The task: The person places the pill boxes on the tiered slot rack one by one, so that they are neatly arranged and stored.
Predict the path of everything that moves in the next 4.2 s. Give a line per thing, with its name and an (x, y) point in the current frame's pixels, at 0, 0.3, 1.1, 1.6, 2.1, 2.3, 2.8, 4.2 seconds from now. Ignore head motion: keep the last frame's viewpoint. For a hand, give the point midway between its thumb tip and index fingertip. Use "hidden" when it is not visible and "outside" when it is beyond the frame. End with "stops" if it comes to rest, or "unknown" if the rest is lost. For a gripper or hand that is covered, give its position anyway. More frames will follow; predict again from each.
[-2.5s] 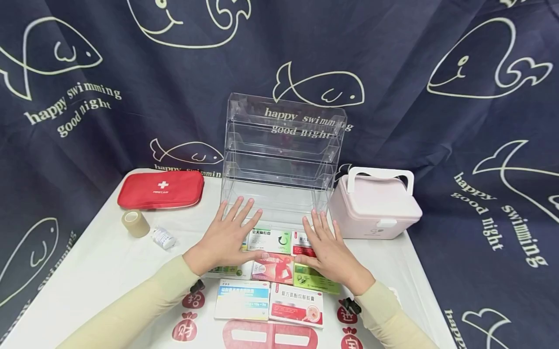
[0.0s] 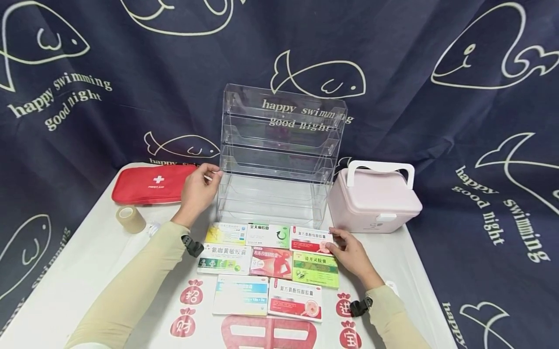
white and red pill box: (312, 240) (312, 240) (310, 241) (311, 240) (311, 240) (313, 236) (312, 237) (266, 77)
right hand: (334, 238) (334, 238) (332, 239) (331, 239) (333, 241) (334, 239) (332, 240) (291, 70)

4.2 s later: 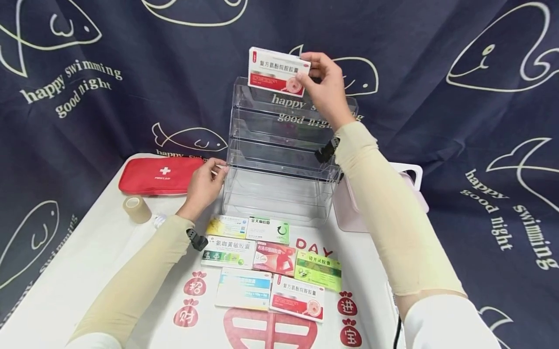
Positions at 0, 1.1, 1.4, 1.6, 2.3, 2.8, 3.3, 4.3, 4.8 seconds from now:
white and red pill box: (279, 72) (266, 93) stops
lime green pill box: (319, 270) (319, 270) (319, 270) (319, 270) (319, 270) (319, 270) (319, 270) (319, 270) (323, 258)
right hand: (305, 66) (289, 85) (288, 86) (289, 86) (306, 107) (333, 217) (335, 266) (339, 267) (345, 257)

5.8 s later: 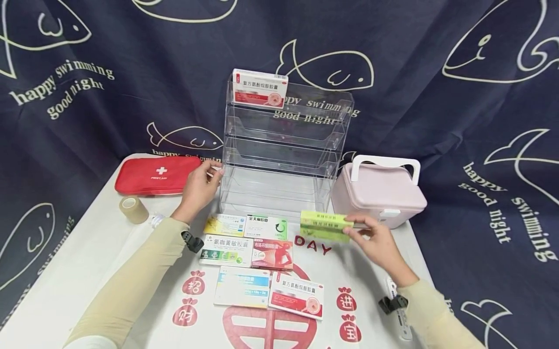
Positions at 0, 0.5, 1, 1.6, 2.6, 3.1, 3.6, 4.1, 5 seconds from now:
lime green pill box: (327, 227) (329, 126) (328, 78) (324, 97) stops
right hand: (351, 226) (358, 119) (355, 69) (350, 86) (352, 92) (353, 98) (328, 226) (321, 291) (319, 292)

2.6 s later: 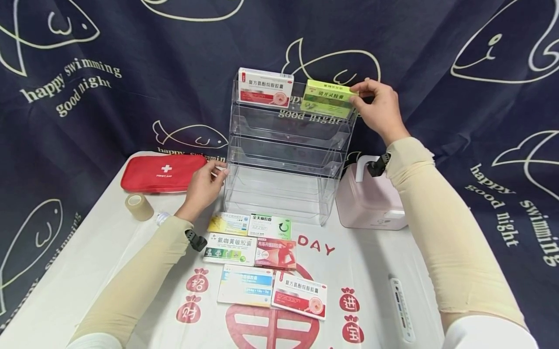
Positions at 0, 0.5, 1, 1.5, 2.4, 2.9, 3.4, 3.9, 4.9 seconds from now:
white and red pill box: (300, 296) (300, 296) (300, 296) (299, 293) (302, 292) (307, 280) (306, 281) (306, 269) (274, 111)
right hand: (358, 92) (359, 98) (333, 226) (325, 291) (322, 292) (328, 283) (329, 286) (332, 271) (300, 107)

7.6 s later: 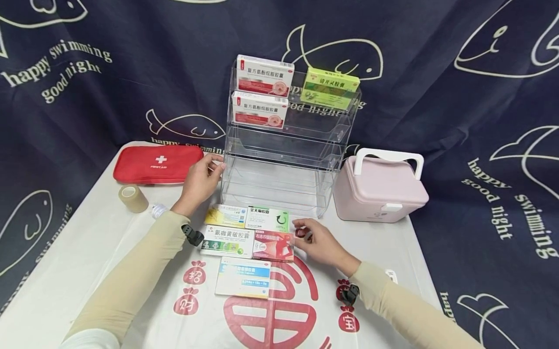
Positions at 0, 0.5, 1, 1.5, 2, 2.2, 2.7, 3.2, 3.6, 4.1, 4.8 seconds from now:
small red pill box: (273, 246) (273, 247) (277, 244) (279, 241) (278, 245) (279, 242) (310, 153) (324, 104) (324, 108) (321, 119) (323, 121)
right hand: (297, 232) (294, 242) (297, 243) (299, 239) (299, 246) (299, 241) (336, 153) (347, 99) (346, 101) (344, 112) (350, 116)

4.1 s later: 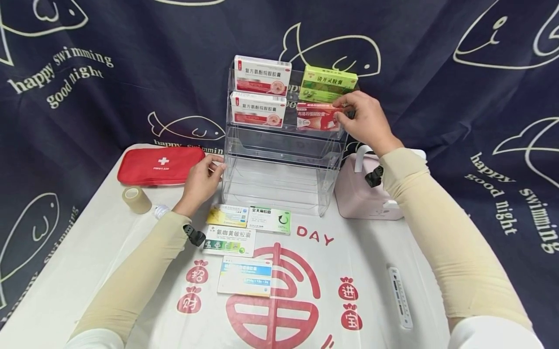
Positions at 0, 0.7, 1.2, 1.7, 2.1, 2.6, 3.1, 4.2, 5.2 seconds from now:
right hand: (342, 109) (348, 114) (349, 114) (348, 115) (321, 169) (295, 221) stops

